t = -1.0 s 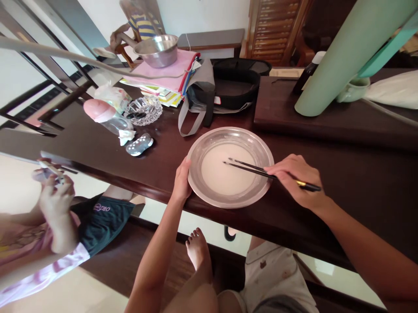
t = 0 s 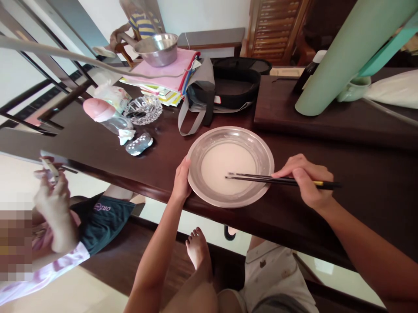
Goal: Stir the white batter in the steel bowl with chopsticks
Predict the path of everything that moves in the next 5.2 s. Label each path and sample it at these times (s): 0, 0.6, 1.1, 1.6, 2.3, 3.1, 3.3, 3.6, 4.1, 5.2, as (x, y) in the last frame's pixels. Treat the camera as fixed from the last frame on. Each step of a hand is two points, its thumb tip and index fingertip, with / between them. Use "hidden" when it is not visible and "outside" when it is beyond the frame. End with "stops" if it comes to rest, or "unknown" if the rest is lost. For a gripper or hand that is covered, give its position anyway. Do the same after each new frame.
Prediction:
pair of black chopsticks with gold bands: (283, 181) (270, 174) (285, 178) (284, 180) (281, 176) (280, 175) (270, 179) (283, 180) (268, 180) (285, 182)
right hand: (288, 171)/(274, 177) (278, 173)/(268, 176) (289, 170)/(275, 175) (289, 171)/(275, 179) (286, 171)/(274, 176) (283, 171)/(273, 176) (277, 175)/(269, 179) (287, 171)/(275, 179) (276, 175)/(267, 179) (290, 171)/(276, 179)

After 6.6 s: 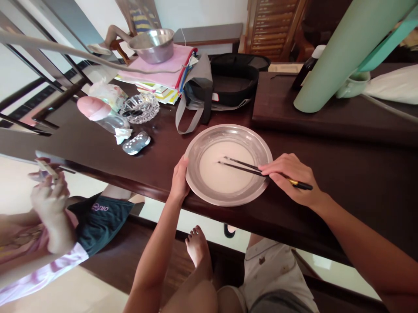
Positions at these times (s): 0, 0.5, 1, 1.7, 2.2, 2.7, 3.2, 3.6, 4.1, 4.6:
pair of black chopsticks with gold bands: (266, 173) (283, 174) (283, 179) (282, 172) (286, 176) (277, 179) (264, 175) (265, 174) (277, 172) (286, 177)
right hand: (274, 173)/(267, 177) (287, 167)/(275, 175) (287, 169)/(275, 177) (287, 167)/(276, 174) (290, 167)/(276, 174) (284, 171)/(273, 177) (274, 174)/(265, 178) (274, 173)/(266, 176) (282, 170)/(271, 175) (291, 167)/(278, 175)

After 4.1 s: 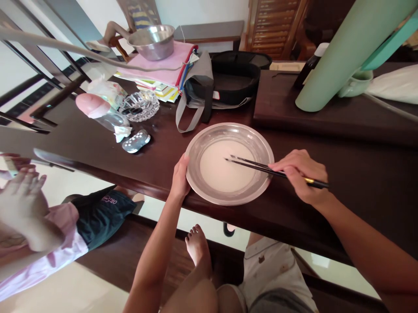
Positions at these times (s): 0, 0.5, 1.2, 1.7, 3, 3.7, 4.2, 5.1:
pair of black chopsticks with gold bands: (278, 171) (287, 177) (281, 173) (289, 178) (270, 180) (285, 179) (268, 179) (267, 173)
right hand: (283, 169)/(272, 174) (292, 167)/(279, 174) (286, 168)/(274, 175) (292, 168)/(278, 175) (278, 174)/(269, 179) (288, 168)/(274, 176) (276, 174)/(266, 178) (276, 172)/(266, 176)

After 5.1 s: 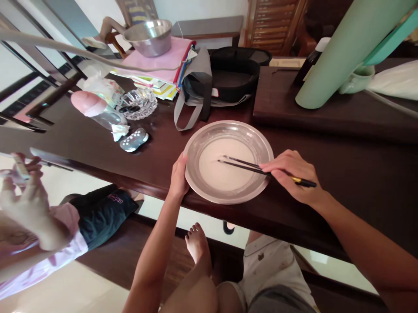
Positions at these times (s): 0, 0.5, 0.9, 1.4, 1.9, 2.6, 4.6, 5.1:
pair of black chopsticks with gold bands: (267, 171) (285, 173) (287, 174) (281, 178) (266, 179) (279, 180) (271, 178) (271, 172)
left hand: (187, 153)/(196, 148) (187, 153)/(196, 148) (188, 153)/(195, 148) (188, 153)/(196, 149) (187, 153)/(196, 149) (188, 154)/(196, 149) (210, 227)/(212, 222) (198, 233)/(203, 226)
right hand: (276, 171)/(266, 174) (289, 166)/(278, 174) (290, 166)/(276, 173) (285, 169)/(272, 176) (274, 175)/(265, 179) (283, 170)/(270, 177) (282, 173)/(269, 177) (281, 169)/(267, 171)

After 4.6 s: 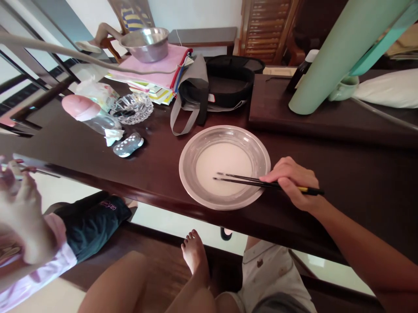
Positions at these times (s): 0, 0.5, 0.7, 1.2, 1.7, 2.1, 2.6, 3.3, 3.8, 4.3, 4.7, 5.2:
pair of black chopsticks with gold bands: (269, 183) (269, 177) (267, 184) (264, 178) (279, 174) (277, 175) (266, 180) (272, 181) (262, 176) (274, 174) (275, 175) (277, 181)
left hand: (208, 234)/(209, 229) (195, 241)/(200, 233) (194, 239)/(199, 234) (192, 240)/(195, 233) unknown
right hand: (280, 178)/(267, 182) (279, 174)/(265, 175) (278, 178)/(266, 181) (274, 176)/(266, 181) (283, 168)/(272, 175) (280, 169)/(272, 177) (276, 174)/(267, 180) (280, 172)/(269, 179) (273, 174)/(265, 179) (279, 171)/(271, 180) (281, 171)/(271, 180) (284, 171)/(273, 182)

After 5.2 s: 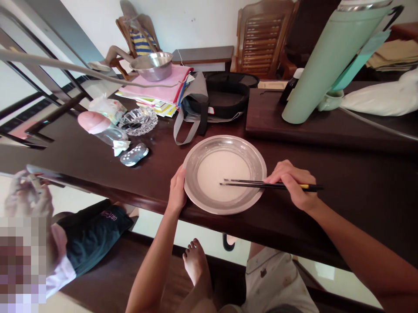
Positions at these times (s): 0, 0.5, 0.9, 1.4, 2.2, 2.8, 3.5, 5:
pair of black chopsticks with gold bands: (271, 185) (260, 185) (260, 183) (266, 179) (266, 180) (262, 184) (269, 185) (272, 184)
right hand: (277, 176)/(267, 186) (270, 179)/(263, 186) (269, 179)/(262, 185) (273, 177)/(264, 183) (272, 176)/(265, 184) (272, 178)/(263, 184) (276, 176)/(265, 184) (278, 175)/(267, 183)

